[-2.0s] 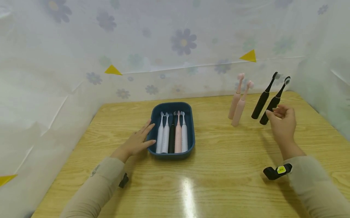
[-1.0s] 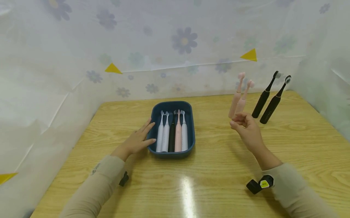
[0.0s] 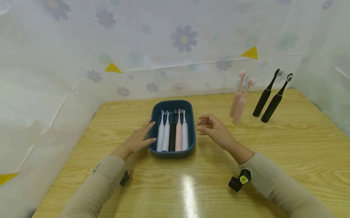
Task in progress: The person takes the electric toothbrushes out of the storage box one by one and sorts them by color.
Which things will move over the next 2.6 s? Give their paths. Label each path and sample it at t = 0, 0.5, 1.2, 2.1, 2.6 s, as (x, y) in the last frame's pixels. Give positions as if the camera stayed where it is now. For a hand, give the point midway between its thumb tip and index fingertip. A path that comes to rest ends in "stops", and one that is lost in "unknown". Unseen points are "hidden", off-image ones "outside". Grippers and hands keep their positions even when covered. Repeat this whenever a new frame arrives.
right hand: (200, 122) (191, 122) (175, 126) (169, 126) (166, 125)

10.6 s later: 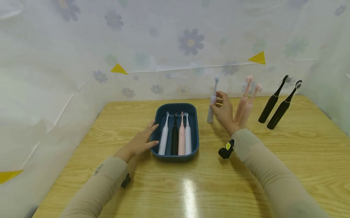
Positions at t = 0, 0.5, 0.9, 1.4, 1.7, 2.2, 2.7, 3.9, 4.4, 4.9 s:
right hand: (214, 98) (214, 99) (213, 101) (214, 101) (215, 102) (217, 105) (210, 110) (176, 127) (174, 127) (173, 129)

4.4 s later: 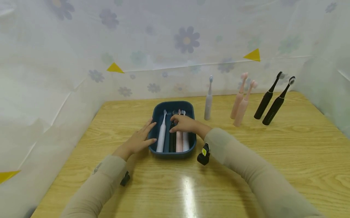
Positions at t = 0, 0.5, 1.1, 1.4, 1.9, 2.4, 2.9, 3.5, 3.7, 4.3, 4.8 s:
black electric toothbrush: (173, 134) (173, 134) (173, 134) (173, 137) (172, 133) (171, 129) (170, 127) (172, 120) (173, 116) (177, 112) (187, 111)
right hand: (171, 125) (171, 127) (168, 131) (168, 132) (168, 130) (167, 126) (167, 122) (170, 113) (172, 110) (176, 106) (187, 105)

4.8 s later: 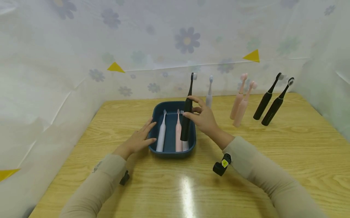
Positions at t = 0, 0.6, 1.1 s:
black electric toothbrush: (188, 111) (206, 109) (223, 110)
right hand: (188, 105) (206, 104) (224, 107)

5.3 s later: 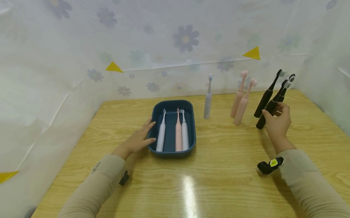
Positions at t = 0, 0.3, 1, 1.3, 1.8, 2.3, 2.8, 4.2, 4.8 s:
right hand: (271, 106) (271, 105) (276, 112) (273, 115) (256, 118) (238, 121) (219, 123) (182, 124) (175, 128)

